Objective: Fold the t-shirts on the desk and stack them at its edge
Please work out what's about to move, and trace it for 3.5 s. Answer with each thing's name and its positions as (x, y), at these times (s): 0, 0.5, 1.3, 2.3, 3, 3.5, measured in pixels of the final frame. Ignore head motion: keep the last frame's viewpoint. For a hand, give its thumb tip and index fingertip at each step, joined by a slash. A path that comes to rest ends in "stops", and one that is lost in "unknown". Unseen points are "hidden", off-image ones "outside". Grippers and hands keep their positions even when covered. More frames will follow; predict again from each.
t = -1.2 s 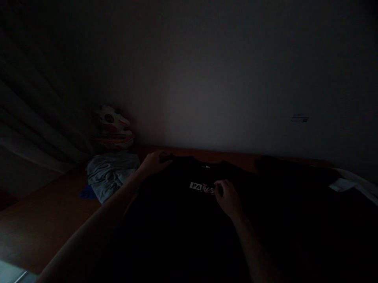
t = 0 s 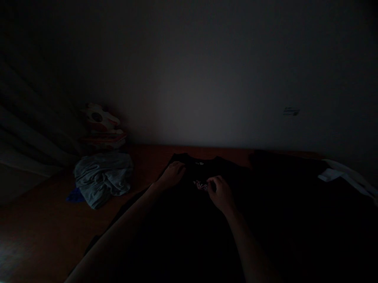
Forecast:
black t-shirt with white chest print: (182, 222) (182, 220) (192, 221) (192, 231) (192, 218) (189, 232)
left hand: (185, 170)/(184, 167) (181, 170)/(178, 163) (184, 180)/(183, 171) (204, 193)/(209, 193) (229, 176)/(231, 170) (185, 193)/(189, 186)
right hand: (210, 184)/(207, 183) (210, 184)/(207, 182) (269, 185)/(279, 185) (252, 223)/(249, 214) (245, 214)/(246, 203) (240, 216)/(244, 200)

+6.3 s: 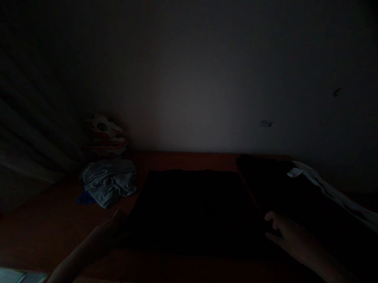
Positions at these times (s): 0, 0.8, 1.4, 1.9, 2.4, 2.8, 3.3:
black t-shirt with white chest print: (195, 208) (196, 202) (217, 215) (301, 203) outside outside (245, 186)
left hand: (132, 225)/(125, 218) (161, 182)/(161, 175) unknown
right hand: (265, 225)/(264, 220) (222, 181)/(229, 175) (229, 189)/(231, 187) (306, 196)/(297, 186) (367, 230)/(371, 229) (255, 197)/(256, 196) (215, 180)/(218, 186)

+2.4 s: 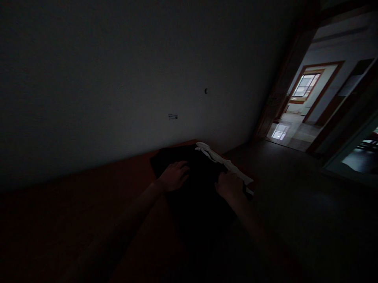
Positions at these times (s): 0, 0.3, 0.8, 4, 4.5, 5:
black t-shirt with white chest print: (198, 193) (193, 190) (172, 192) stops
light grey t-shirt: outside outside outside (17, 242) (13, 246) (24, 235)
left hand: (185, 175)/(188, 171) (107, 214)/(112, 210) (37, 236)/(40, 230) outside/(0, 241) (11, 251)/(14, 238) outside
right hand: (218, 181)/(221, 178) (160, 195)/(163, 192) (122, 197)/(130, 201) (114, 196)/(122, 196) (97, 229)/(106, 197) (132, 185)/(134, 178)

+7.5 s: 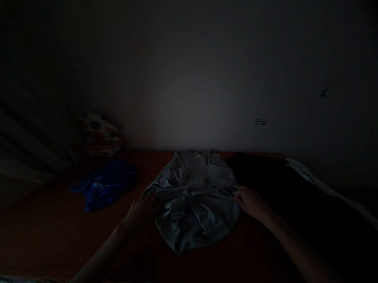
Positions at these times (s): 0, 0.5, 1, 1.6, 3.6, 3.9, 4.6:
light grey t-shirt: (195, 198) (194, 202) (191, 199) (196, 197) (182, 210) (180, 210) (183, 210)
left hand: (159, 204)/(161, 200) (168, 180)/(166, 182) (155, 187)/(156, 182) (148, 198)/(154, 191) (134, 174)/(127, 177) unknown
right hand: (232, 197)/(234, 201) (219, 181)/(220, 182) (233, 188)/(232, 182) (252, 208)/(251, 206) (198, 183)/(196, 182) stops

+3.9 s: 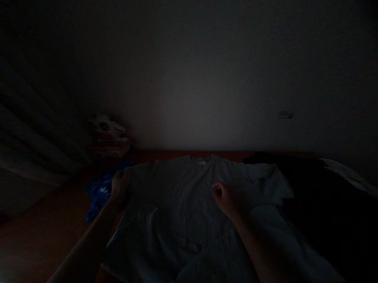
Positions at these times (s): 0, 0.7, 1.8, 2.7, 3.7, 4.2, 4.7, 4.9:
light grey t-shirt: (192, 220) (196, 221) (201, 215) (204, 217) (197, 222) (193, 217) (208, 222) (204, 222)
right hand: (214, 191)/(212, 188) (213, 191)/(211, 189) (214, 190)/(212, 188) (275, 181)/(285, 183) (269, 222)/(258, 210) (257, 222)/(254, 208) (285, 259)/(272, 233) (293, 258)/(279, 244)

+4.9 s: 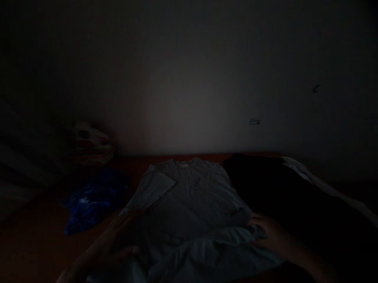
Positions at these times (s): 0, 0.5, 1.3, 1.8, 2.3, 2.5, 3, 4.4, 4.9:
light grey t-shirt: (186, 220) (184, 225) (185, 197) (184, 231) (180, 231) (187, 215) (186, 227) stops
left hand: (134, 244)/(140, 212) (129, 234)/(133, 225) (122, 199)/(128, 189) (94, 265)/(109, 245) (119, 183)/(118, 183) (134, 166)/(134, 162) (127, 244)/(135, 221) (147, 186)/(144, 182) unknown
right hand: (255, 239)/(245, 230) (265, 242)/(252, 225) (248, 196)/(242, 187) (280, 253)/(255, 235) (244, 177)/(240, 185) (234, 163)/(235, 164) (240, 231)/(235, 212) (219, 185)/(225, 180) (225, 201)/(228, 195)

